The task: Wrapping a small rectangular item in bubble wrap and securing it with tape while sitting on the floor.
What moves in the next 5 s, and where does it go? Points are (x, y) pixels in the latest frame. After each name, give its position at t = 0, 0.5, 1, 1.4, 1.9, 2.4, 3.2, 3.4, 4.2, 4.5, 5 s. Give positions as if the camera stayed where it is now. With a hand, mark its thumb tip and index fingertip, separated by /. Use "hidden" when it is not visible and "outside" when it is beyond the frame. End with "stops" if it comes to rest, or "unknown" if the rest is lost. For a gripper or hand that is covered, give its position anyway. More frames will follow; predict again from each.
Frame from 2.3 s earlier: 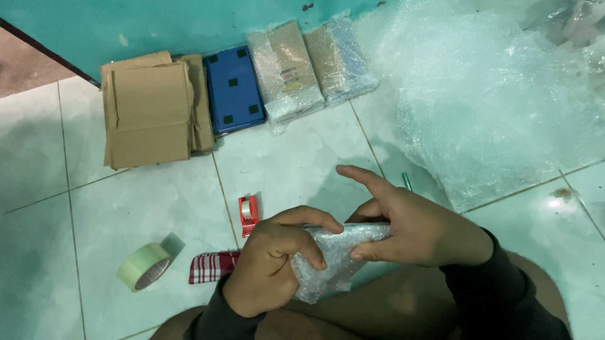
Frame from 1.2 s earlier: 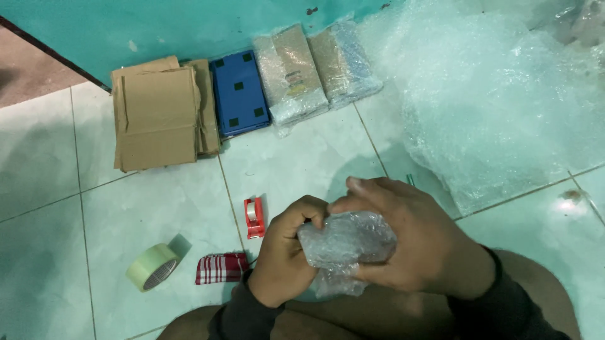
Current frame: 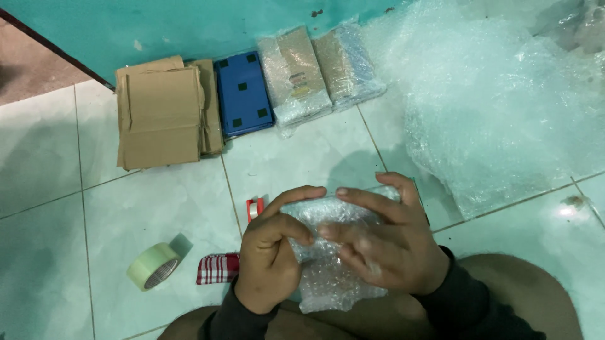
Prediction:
bubble-wrapped rectangular package: (338, 253) (355, 245) (353, 241) (354, 251) (344, 242) (336, 215) (332, 200) (333, 199) (337, 193) (335, 194) (340, 193)
left hand: (297, 244)/(308, 250) (334, 265)/(342, 272) (344, 257)/(349, 216) (327, 248)/(336, 215) (311, 238)/(317, 221) (306, 223)/(309, 207) (310, 220)/(311, 204) (313, 222)/(314, 207) (313, 225)/(317, 219) (310, 223)/(316, 218) (309, 229)/(317, 225)
right hand: (336, 247)/(339, 239) (364, 259)/(364, 149) (363, 255)/(366, 151) (393, 242)/(380, 135) (397, 196)/(393, 124) (356, 227)/(346, 224) (334, 232)/(334, 202) (330, 228)/(338, 205) (330, 221)/(344, 206) stops

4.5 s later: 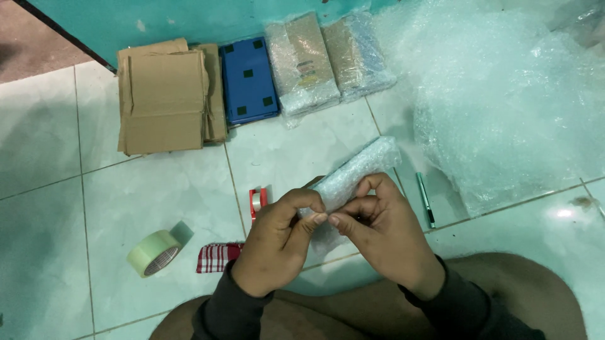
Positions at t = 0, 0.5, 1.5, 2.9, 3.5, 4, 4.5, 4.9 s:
bubble-wrapped rectangular package: (344, 189) (349, 187) (331, 194) (359, 181) stops
small red tape dispenser: (258, 203) (258, 203) hidden (304, 186) (318, 186) (311, 179) stops
left hand: (316, 218)/(323, 213) (316, 224)/(324, 220) (288, 177)/(275, 152) (310, 184)/(298, 163) (299, 178)/(310, 161) (291, 167)/(296, 151) (298, 167)/(291, 148) (327, 194)/(288, 148)
right hand: (336, 221)/(354, 199) (334, 219)/(355, 198) (354, 184)/(350, 184) (319, 213)/(318, 210) (330, 203)/(326, 213) (326, 206)/(323, 218) (327, 208)/(324, 218) (325, 203)/(331, 206)

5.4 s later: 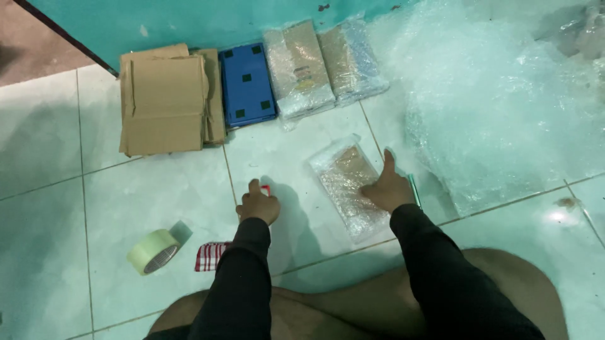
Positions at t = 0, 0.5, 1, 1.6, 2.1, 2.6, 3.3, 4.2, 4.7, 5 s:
bubble-wrapped rectangular package: (352, 187) (330, 211) (318, 206) (326, 209) (324, 208) (323, 205) (323, 205) (329, 206) (310, 195) (335, 259)
small red tape dispenser: (265, 193) hidden hidden (256, 210) stops
left hand: (270, 197)/(255, 181) (283, 188)/(294, 165) (292, 196)/(291, 152) (302, 197)/(320, 179) (312, 199)/(322, 183) (312, 204)/(328, 179) (310, 206)/(330, 186) (314, 203)/(306, 147) (257, 194)/(238, 171) (269, 260)/(275, 243)
right hand: (361, 189)/(386, 151) (357, 216)/(359, 143) (373, 172)/(366, 168) (346, 208)/(342, 159) (334, 201)/(341, 163) (329, 195)/(342, 161) (325, 196)/(347, 162) (330, 197)/(336, 201) (432, 158)/(428, 145) (401, 252)/(389, 236)

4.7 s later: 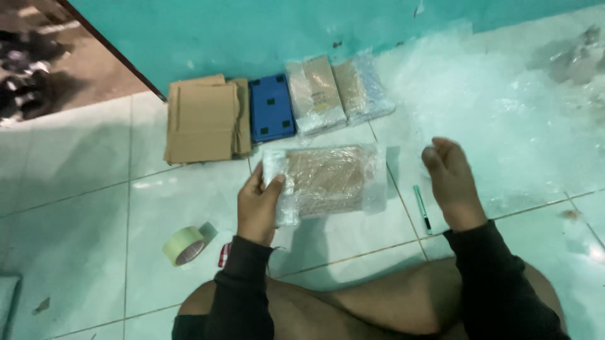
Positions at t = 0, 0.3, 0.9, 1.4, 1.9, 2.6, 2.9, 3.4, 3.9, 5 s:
bubble-wrapped rectangular package: (324, 182) (344, 234) (337, 256) (337, 278) (344, 273) (377, 206) (343, 176) (324, 165) (347, 165) (333, 176)
left hand: (281, 181)/(265, 165) (287, 240)/(293, 228) (287, 271)/(271, 256) (285, 320)/(258, 299) (285, 329)/(256, 287) (378, 322)/(381, 276) (280, 185)/(279, 166) (290, 176)/(285, 156) (306, 185)/(319, 169) (311, 175)/(308, 168)
right hand: (428, 153)/(427, 146) (403, 235)/(393, 224) (381, 255)/(386, 248) (383, 247)/(386, 247) (402, 245)/(391, 232) (380, 245)/(372, 224) (373, 219)/(360, 196) (387, 175)/(402, 157) (412, 145)/(401, 144) (357, 196)/(357, 178)

